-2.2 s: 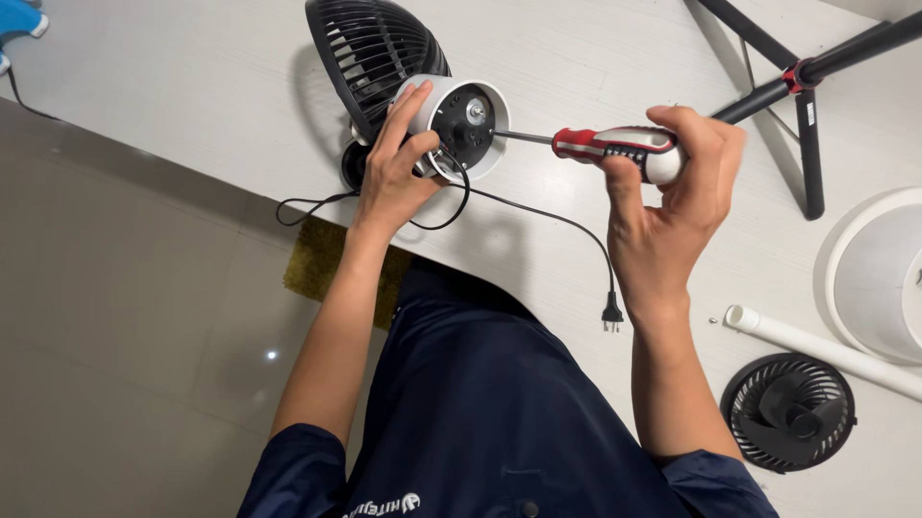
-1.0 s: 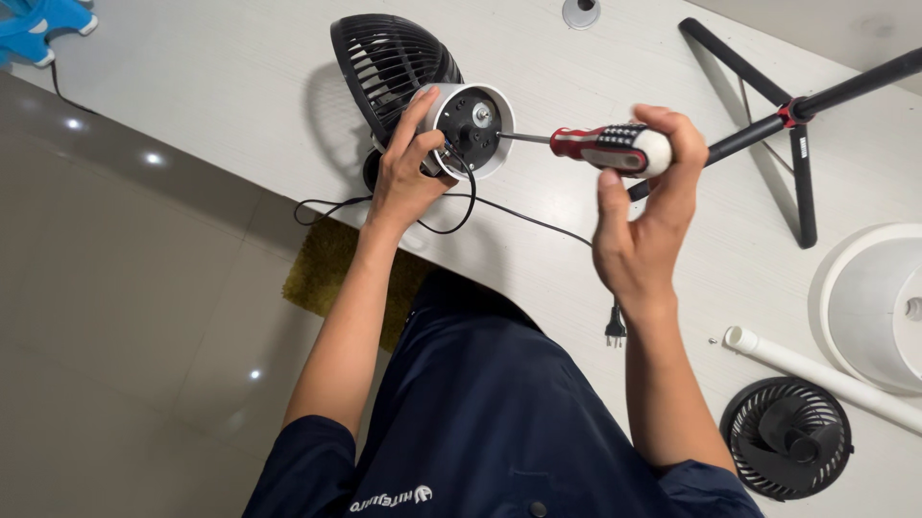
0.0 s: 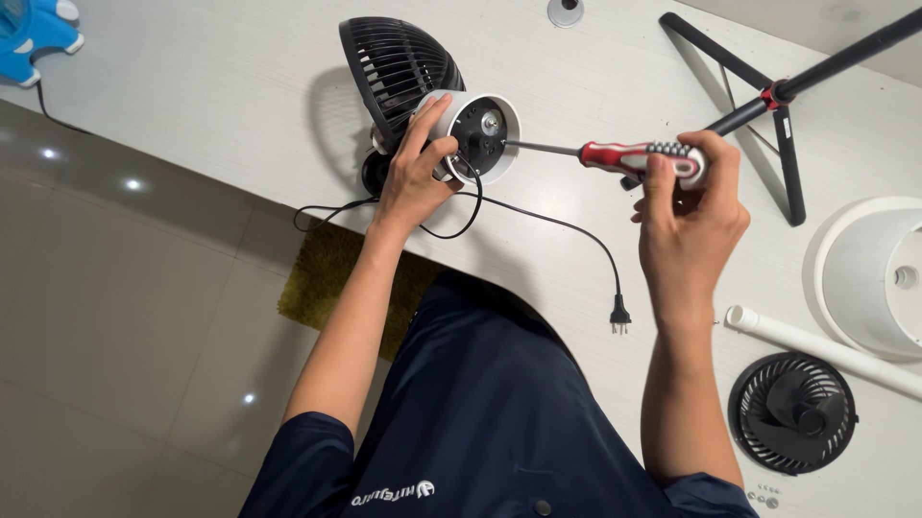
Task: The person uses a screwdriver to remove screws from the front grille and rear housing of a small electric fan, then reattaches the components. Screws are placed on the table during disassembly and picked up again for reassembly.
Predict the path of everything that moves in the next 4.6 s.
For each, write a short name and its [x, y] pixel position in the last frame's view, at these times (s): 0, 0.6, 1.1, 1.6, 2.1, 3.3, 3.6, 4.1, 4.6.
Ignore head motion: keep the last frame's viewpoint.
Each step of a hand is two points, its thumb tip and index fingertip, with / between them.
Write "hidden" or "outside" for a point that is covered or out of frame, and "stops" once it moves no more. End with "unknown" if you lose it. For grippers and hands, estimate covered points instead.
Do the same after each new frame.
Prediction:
flag-pattern screwdriver: [617, 157] [586, 249] [533, 254] [489, 246] [492, 241] [555, 233] [577, 268] [566, 312] [506, 336]
black and white fan body with cord: [428, 105] [457, 123] [451, 90] [445, 75] [447, 64] [452, 84] [456, 85] [466, 71] [466, 71]
small silver screw: hidden hidden hidden hidden hidden [514, 166] [549, 192] [572, 226] [543, 261]
left hand: [469, 170]/[456, 144] [478, 195]/[492, 191] [451, 173]/[472, 171] [437, 152]/[454, 157] [439, 146]/[454, 154] [464, 166]/[475, 168] [474, 175]/[496, 181] [531, 230]/[557, 200] [545, 258]/[545, 257]
right hand: [651, 163]/[674, 141] [599, 277]/[612, 248] [533, 282]/[552, 265] [483, 267]/[503, 254] [492, 263]/[504, 250] [565, 258]/[568, 237] [580, 294]/[589, 273] [557, 337]/[574, 320] [489, 359]/[511, 352]

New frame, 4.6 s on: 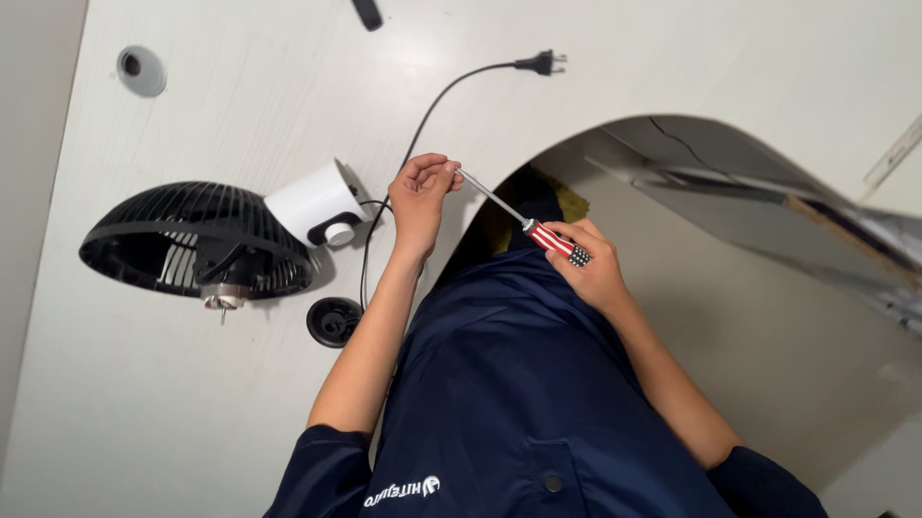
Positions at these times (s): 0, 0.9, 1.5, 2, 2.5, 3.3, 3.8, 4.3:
flag-pattern screwdriver: [530, 226] [673, 173] [695, 128] [670, 139] [711, 112] [792, 88] [810, 73] [833, 74]
small silver screw: [454, 167] [640, 86] [694, 30] [680, 43] [699, 10] hidden hidden hidden
left hand: [451, 164]/[449, 158] [638, 86]/[635, 83] [699, 21]/[699, 19] [685, 34]/[686, 34] outside/[702, 2] outside outside outside
right hand: [550, 251]/[548, 225] [679, 206]/[690, 180] [686, 164]/[711, 136] [657, 169]/[673, 150] [708, 141]/[720, 119] [785, 117]/[799, 97] [803, 102]/[817, 81] [818, 105]/[833, 87]

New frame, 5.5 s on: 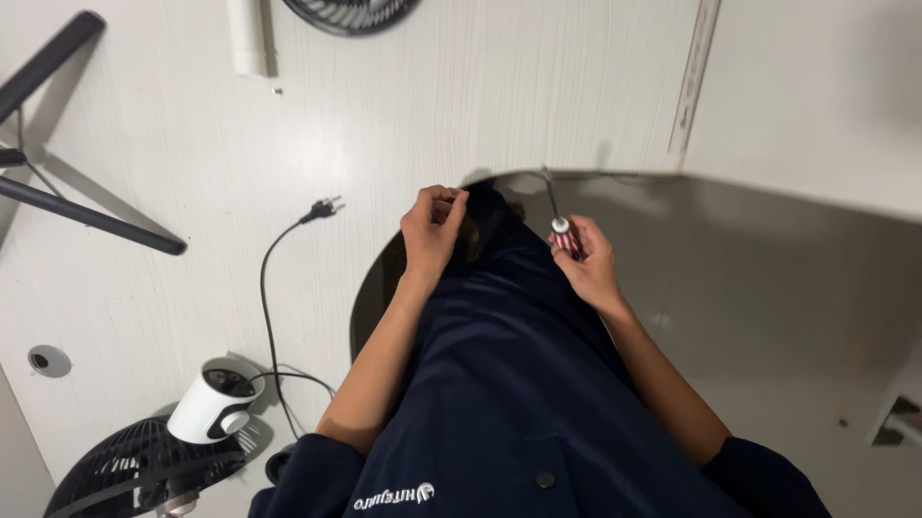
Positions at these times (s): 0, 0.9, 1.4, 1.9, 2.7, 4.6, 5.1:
flag-pattern screwdriver: [560, 226] [684, 386] [794, 428] [838, 367] [861, 296] [856, 359] [858, 379]
white cabinet door panel: hidden [672, 179] [672, 179] [690, 172] [659, 248] [720, 198] [718, 222]
left hand: [464, 195]/[449, 193] [554, 320]/[544, 309] [714, 345]/[706, 333] [727, 207]/[733, 182] [692, 301]/[696, 286] [720, 184]/[726, 178] [741, 313]/[739, 290]
right hand: [556, 246]/[562, 223] [668, 367]/[660, 379] [779, 411]/[772, 425] [820, 357]/[813, 368] [838, 292]/[839, 302] [832, 351]/[830, 362] [838, 375]/[837, 386]

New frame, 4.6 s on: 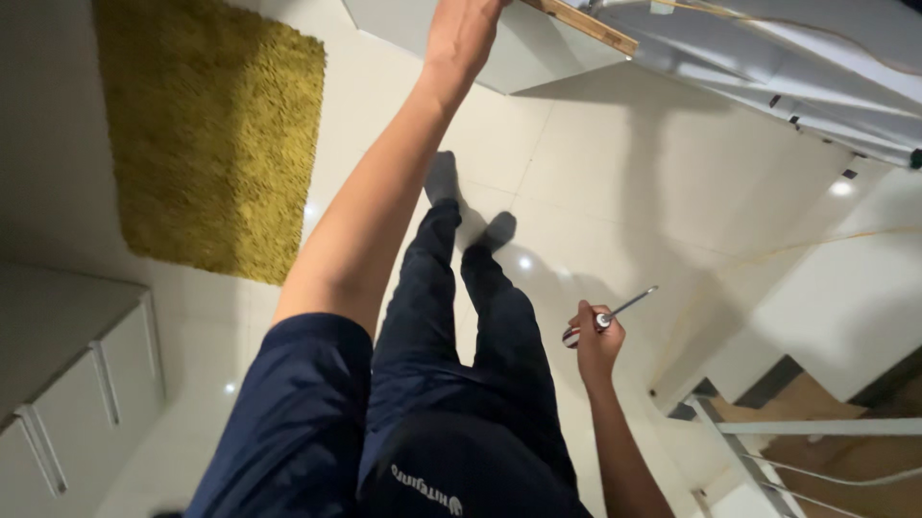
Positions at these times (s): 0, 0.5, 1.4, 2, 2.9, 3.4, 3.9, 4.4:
flag-pattern screwdriver: [604, 319] [604, 346] [578, 191] [552, 20] [571, 23] [561, 130] [456, 256] [209, 337]
white cabinet door panel: [497, 40] [456, 60] [456, 60] [434, 24] outside outside stops
left hand: [489, 4]/outside [470, 223]/[465, 184] [400, 144]/[389, 120] outside outside [376, 122]/[350, 71] [286, 290]/[253, 269] [94, 380]/[72, 364]
right hand: [582, 303]/[576, 317] [584, 336]/[580, 349] [565, 185]/[568, 167] [538, 32]/[551, 9] [557, 23]/outside [547, 125]/[555, 94] [444, 264]/[447, 249] [216, 352]/[202, 327]

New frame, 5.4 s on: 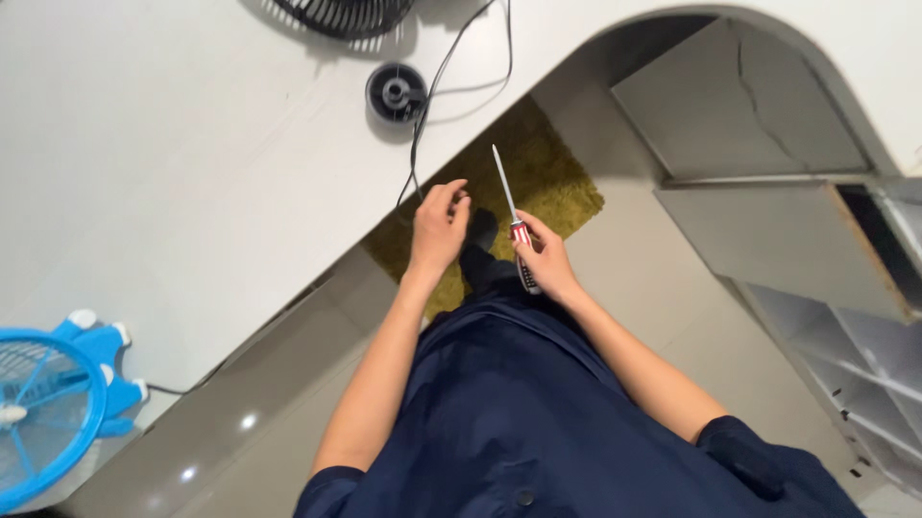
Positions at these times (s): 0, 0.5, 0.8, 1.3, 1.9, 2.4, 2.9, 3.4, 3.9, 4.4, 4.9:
flag-pattern screwdriver: [516, 224] [539, 151] [545, 115] [664, 36] [897, 50] outside outside outside outside outside outside
black and white fan body with cord: [343, 11] [343, 11] [343, 11] [343, 11] [343, 11] [343, 11] outside outside outside outside [277, 17]
left hand: [466, 199]/[464, 180] [462, 90]/[459, 72] [489, 43]/[488, 26] outside outside outside [477, 16]/outside outside outside outside outside
right hand: [517, 243]/[515, 211] [531, 172]/[538, 138] [535, 138]/[546, 103] [648, 57]/[670, 26] [872, 58]/[900, 45] outside outside outside outside outside outside

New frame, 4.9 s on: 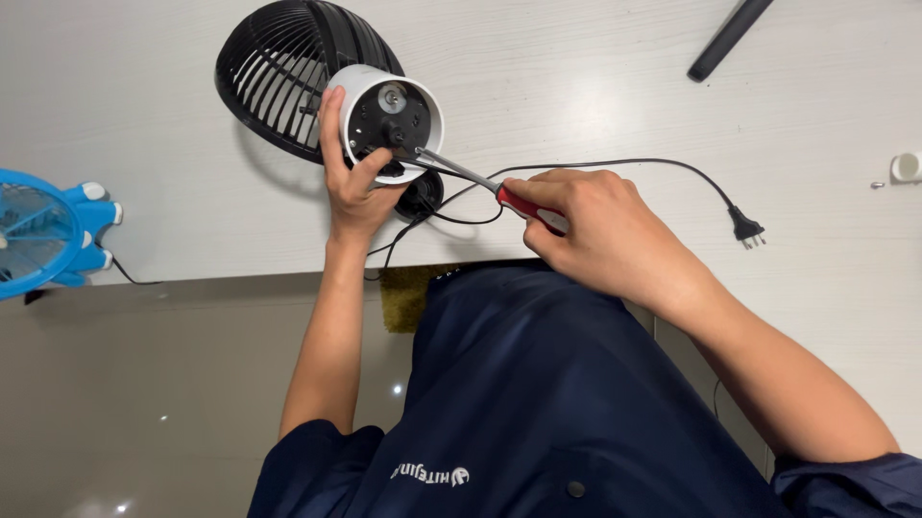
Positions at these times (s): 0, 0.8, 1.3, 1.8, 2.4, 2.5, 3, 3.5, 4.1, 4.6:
flag-pattern screwdriver: [504, 194] [497, 209] [500, 212] [515, 216] [482, 211] [476, 215] [475, 209] [500, 198] [529, 205] [536, 209]
black and white fan body with cord: [331, 95] [333, 108] [340, 114] [342, 117] [341, 134] [344, 135] [353, 133] [355, 128] [359, 129] [363, 134]
left hand: [429, 157]/[401, 152] [431, 166]/[403, 166] [434, 174]/[413, 180] [444, 175]/[420, 179] [431, 176]/[401, 182] [430, 176]/[400, 185] [442, 167]/[413, 180] [450, 166]/[423, 177] [453, 171]/[434, 179] [462, 184]/[446, 180]
right hand: [535, 222]/[510, 187] [529, 238]/[506, 202] [525, 216]/[526, 199] [541, 232]/[548, 209] [513, 243]/[502, 213] [500, 246]/[489, 203] [500, 240]/[495, 184] [532, 225]/[538, 166] [561, 240]/[561, 198] [567, 245]/[563, 205]

